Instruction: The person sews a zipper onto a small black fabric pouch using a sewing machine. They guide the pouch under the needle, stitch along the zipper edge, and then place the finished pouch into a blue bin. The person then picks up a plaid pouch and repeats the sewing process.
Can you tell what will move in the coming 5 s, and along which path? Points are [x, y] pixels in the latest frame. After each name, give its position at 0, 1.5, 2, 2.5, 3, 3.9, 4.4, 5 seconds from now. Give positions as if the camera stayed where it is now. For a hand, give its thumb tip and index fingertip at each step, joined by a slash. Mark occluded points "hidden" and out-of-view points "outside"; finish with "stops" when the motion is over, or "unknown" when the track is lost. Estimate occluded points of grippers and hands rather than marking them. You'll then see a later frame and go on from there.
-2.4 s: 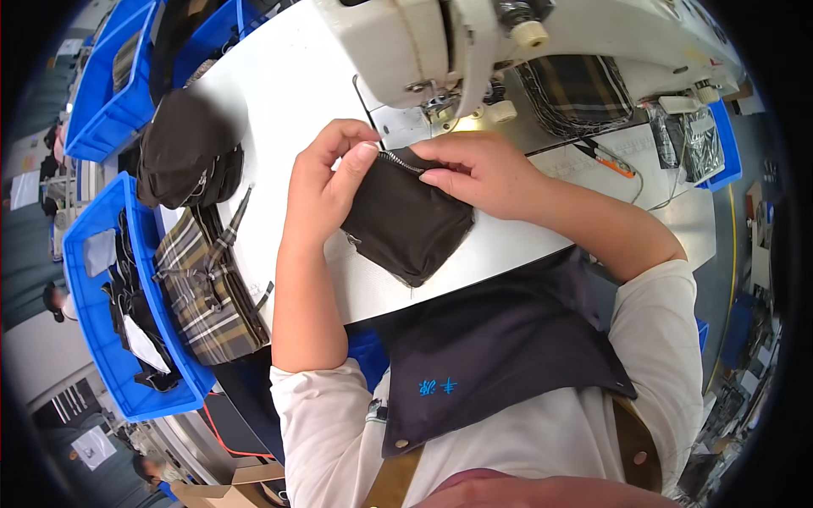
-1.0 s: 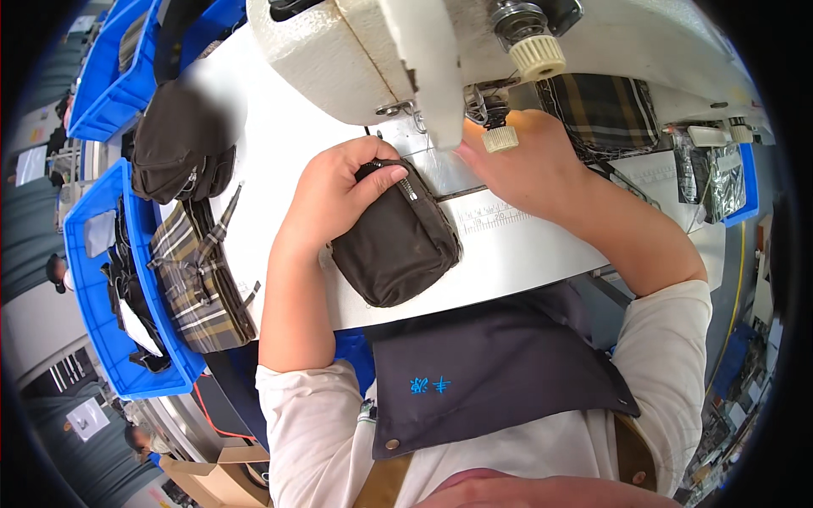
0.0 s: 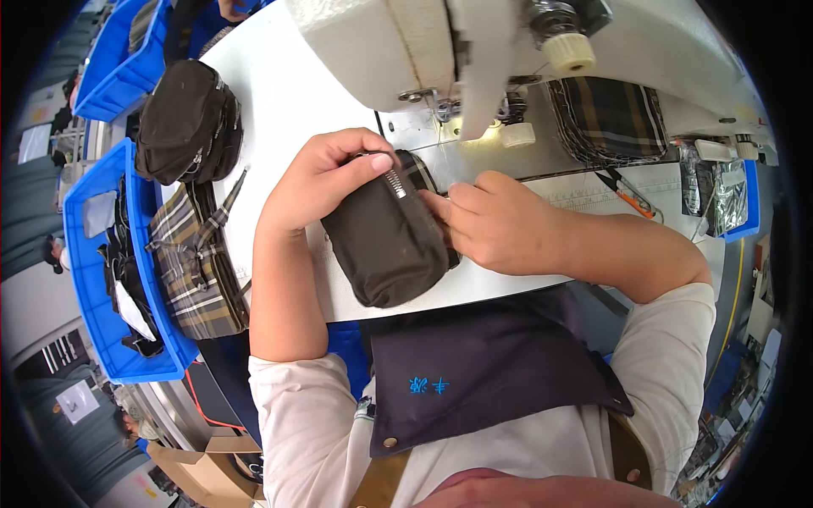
black zippered fabric pouch: [387, 231] [397, 213] [398, 214] [401, 210] [397, 207] [394, 159] [384, 142] [383, 139]
left hand: [389, 160]/[388, 167] [411, 140]/[354, 166] [413, 140]/[374, 148] [421, 136]/[383, 127] [421, 137]/[401, 132] [390, 120]/[377, 94] [425, 179]/[436, 144] [432, 168]/[437, 139]
right hand: [461, 231]/[455, 219] [469, 235]/[468, 216] [472, 242]/[469, 217] [473, 239]/[464, 210] [467, 232]/[473, 215] [467, 180]/[459, 163] [466, 213]/[455, 182] [463, 215]/[452, 181]

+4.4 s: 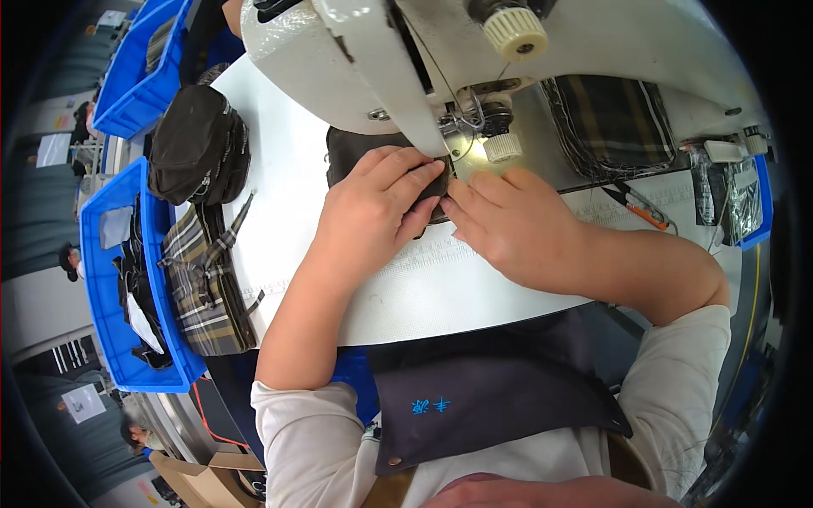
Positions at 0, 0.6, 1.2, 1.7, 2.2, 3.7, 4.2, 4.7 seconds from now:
black zippered fabric pouch: [385, 165] [384, 161] [384, 156] [384, 153] [385, 149] [377, 136] [377, 136] [369, 136]
left hand: [427, 202]/[437, 165] [434, 191]/[438, 160] [408, 171]/[412, 154] [419, 178]/[429, 159] [426, 177]/[438, 158] [411, 156]/[426, 142] [410, 154]/[427, 142] [419, 152]/[426, 139]
right hand: [471, 236]/[458, 204] [468, 239]/[455, 204] [468, 233]/[445, 205] [462, 242]/[449, 211] [497, 185]/[493, 178] [474, 206]/[450, 176] [478, 194]/[468, 178] [475, 181]/[450, 154]

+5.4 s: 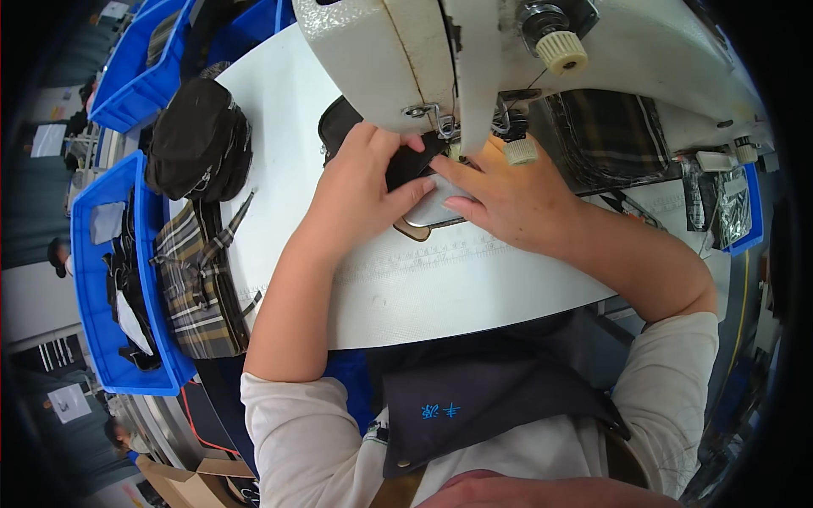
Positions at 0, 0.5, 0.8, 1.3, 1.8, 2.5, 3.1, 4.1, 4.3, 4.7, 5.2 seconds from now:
black zippered fabric pouch: [379, 140] [373, 149] [374, 151] [375, 152] [375, 152] [371, 159] [374, 166] [370, 165] [368, 166] [373, 169] [374, 174]
left hand: [417, 177]/[410, 150] [412, 182]/[422, 164] [408, 177]/[431, 161] [415, 184]/[434, 168] [425, 174]/[447, 153] [422, 171]/[439, 153] [420, 166]/[436, 148] [414, 179]/[432, 158] [411, 171]/[435, 154] [414, 169]/[437, 149] [410, 163]/[411, 157]
right hand: [452, 204]/[440, 163] [456, 209]/[444, 175] [456, 209]/[443, 178] [469, 196]/[464, 183] [470, 186]/[472, 185] [473, 186]/[476, 186] [477, 179]/[479, 181] [477, 186]/[469, 176] [477, 186]/[475, 184] [477, 179]/[473, 178] [475, 199]/[459, 181]

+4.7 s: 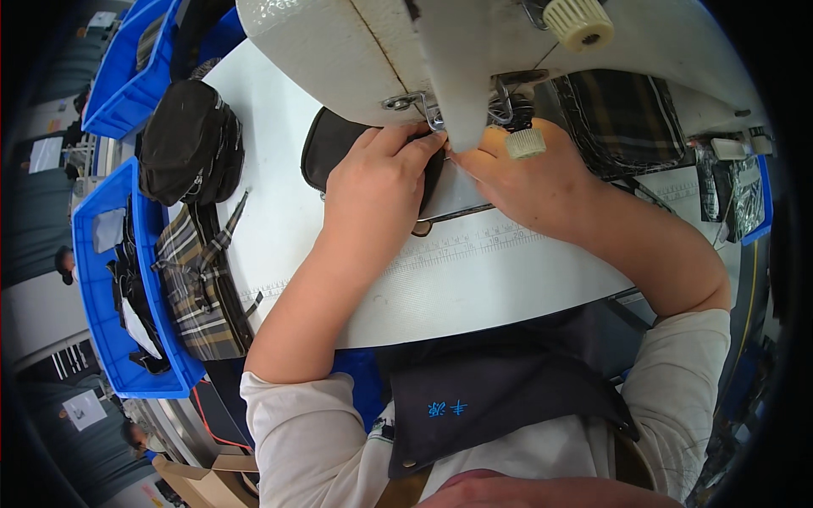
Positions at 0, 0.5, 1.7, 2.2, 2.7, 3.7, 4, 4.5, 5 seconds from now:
black zippered fabric pouch: [368, 160] [370, 166] [372, 166] [373, 172] [381, 181] [382, 182] [381, 184] [384, 185] [384, 178]
left hand: [412, 158]/[436, 136] [408, 152]/[409, 145] [417, 205]/[440, 157] [425, 187]/[433, 160] [423, 162]/[431, 135] [429, 229]/[444, 176] [417, 219]/[442, 178] [421, 221]/[452, 180] [422, 218]/[454, 173]
right hand: [480, 167]/[476, 165] [479, 187]/[461, 170] [484, 198]/[470, 185] [479, 195]/[461, 177] [482, 198]/[467, 176] [485, 235]/[473, 215] [480, 244]/[474, 223] [485, 231]/[478, 217] [490, 224]/[477, 207]

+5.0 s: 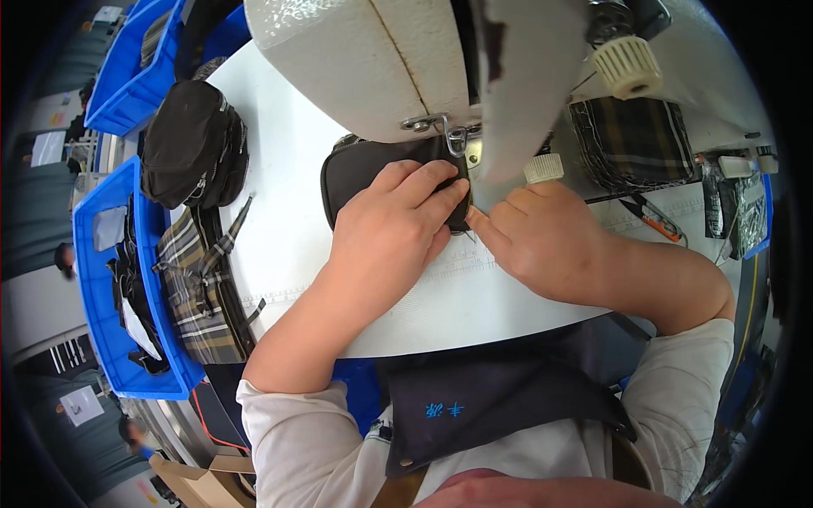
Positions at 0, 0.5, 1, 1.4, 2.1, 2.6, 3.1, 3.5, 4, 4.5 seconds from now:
black zippered fabric pouch: [391, 188] [388, 166] [388, 162] [386, 160] [381, 149] [380, 147] [379, 147] [377, 149] [371, 152] [379, 173]
left hand: [429, 229]/[463, 185] [443, 200]/[452, 157] [438, 185]/[442, 159] [436, 180]/[440, 160] [435, 167]/[444, 143] [434, 160]/[440, 145] [433, 159]/[441, 145] [437, 155]/[439, 140] [434, 152]/[436, 137] [446, 200]/[424, 155]
right hand: [497, 237]/[484, 220] [500, 207]/[481, 186] [491, 214]/[466, 194] [486, 210]/[467, 192] [494, 194]/[461, 167] [491, 201]/[458, 172] [487, 201]/[454, 172] [487, 193]/[461, 168] stops

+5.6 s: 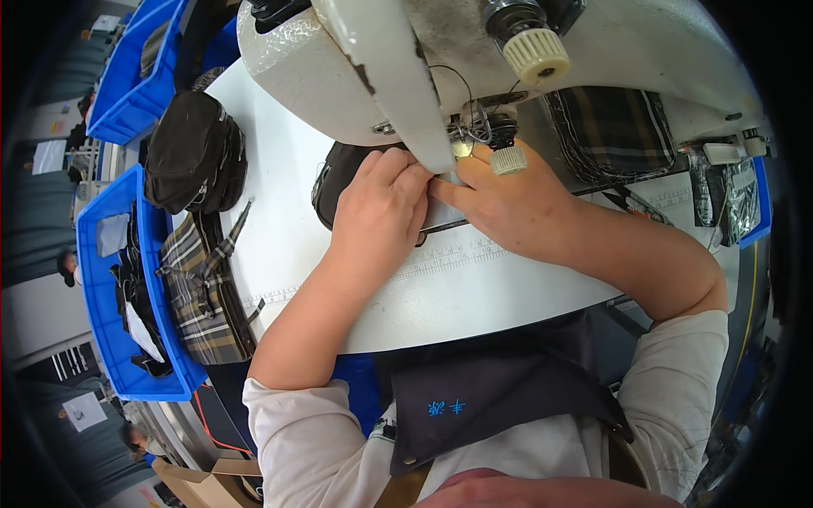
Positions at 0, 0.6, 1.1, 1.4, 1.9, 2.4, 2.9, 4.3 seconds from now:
black zippered fabric pouch: [371, 188] [368, 185] [371, 180] [370, 181] [373, 181] [372, 187] [386, 189] [391, 183]
left hand: [415, 187]/[432, 165] [411, 195]/[433, 169] [415, 193]/[438, 163] [422, 197]/[439, 168] [425, 189]/[436, 162] [419, 173]/[432, 152] [427, 180]/[432, 152] [428, 222]/[437, 166]
right hand: [471, 199]/[448, 187] [479, 182]/[474, 175] [488, 180]/[492, 178] [478, 177]/[479, 174] [479, 184]/[446, 164] [475, 184]/[443, 163] [476, 175]/[451, 157] [473, 237]/[464, 223]

